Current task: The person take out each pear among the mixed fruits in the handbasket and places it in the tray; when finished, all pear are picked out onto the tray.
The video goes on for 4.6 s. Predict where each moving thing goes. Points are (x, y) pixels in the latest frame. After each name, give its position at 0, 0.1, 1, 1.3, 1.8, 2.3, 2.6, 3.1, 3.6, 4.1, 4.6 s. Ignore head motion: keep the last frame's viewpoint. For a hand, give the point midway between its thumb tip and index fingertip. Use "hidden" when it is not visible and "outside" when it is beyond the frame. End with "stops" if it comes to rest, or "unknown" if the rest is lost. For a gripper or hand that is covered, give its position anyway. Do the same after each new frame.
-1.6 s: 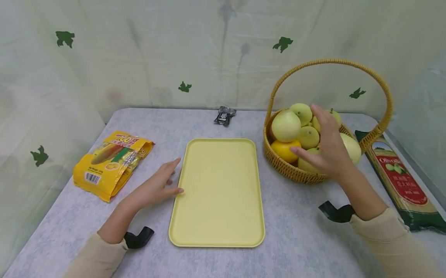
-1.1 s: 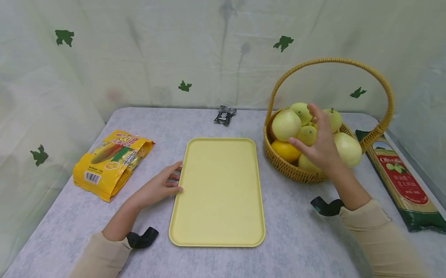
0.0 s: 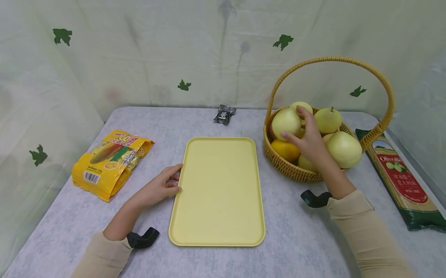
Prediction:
pale green pear: (286, 124) (286, 124) (284, 124) (286, 123) (262, 121) (224, 142) (219, 146) (216, 142) stops
right hand: (283, 119) (283, 119) (278, 118) (281, 119) (257, 120) (218, 139) (214, 142) (211, 139) (212, 134) (250, 133) (319, 135)

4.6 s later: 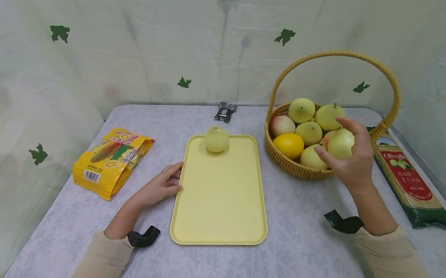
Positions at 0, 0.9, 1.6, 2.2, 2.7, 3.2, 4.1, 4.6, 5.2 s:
large pale green pear: (344, 146) (345, 146) (344, 146) (346, 144) (333, 142) (266, 130) (241, 139) stops
right hand: (323, 133) (338, 138) (336, 139) (339, 138) (325, 140) (260, 131) (234, 135) (235, 132) (288, 125)

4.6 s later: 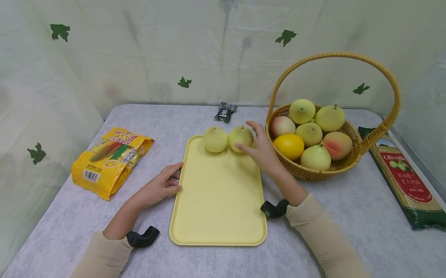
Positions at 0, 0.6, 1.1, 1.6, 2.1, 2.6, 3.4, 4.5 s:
yellow-green pear with stem: (330, 118) (330, 118) (330, 118) (330, 118) (330, 118) (330, 118) (332, 117) (241, 144)
right hand: (235, 132) (289, 126) (322, 115) (326, 115) (327, 113) (324, 111) (326, 110) (233, 139)

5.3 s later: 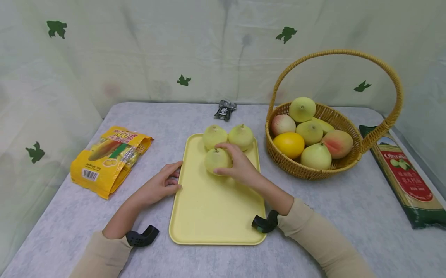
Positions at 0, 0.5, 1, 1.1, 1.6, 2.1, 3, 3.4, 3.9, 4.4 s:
right hand: (208, 158) (206, 156) (236, 147) (246, 143) (287, 110) (296, 95) (291, 107) (290, 108) (289, 107) (294, 98)

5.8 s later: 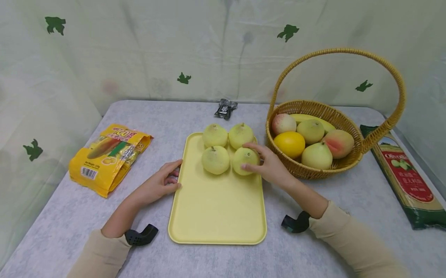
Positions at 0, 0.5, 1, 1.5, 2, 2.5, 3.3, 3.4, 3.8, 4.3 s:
right hand: (235, 154) (237, 152) (281, 142) (314, 141) (314, 143) (313, 144) (310, 146) stops

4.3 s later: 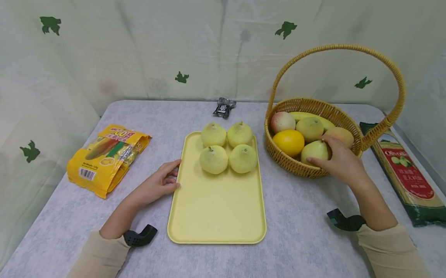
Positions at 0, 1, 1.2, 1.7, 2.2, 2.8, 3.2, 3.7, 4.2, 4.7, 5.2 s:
pale green pear with stem: (316, 154) (316, 155) (317, 154) (319, 151) (323, 144) (269, 170) (238, 190) (222, 192) (215, 192) stops
right hand: (307, 147) (307, 148) (308, 148) (311, 144) (317, 139) (263, 170) (227, 188) (209, 190) (204, 187) (267, 145) (303, 120)

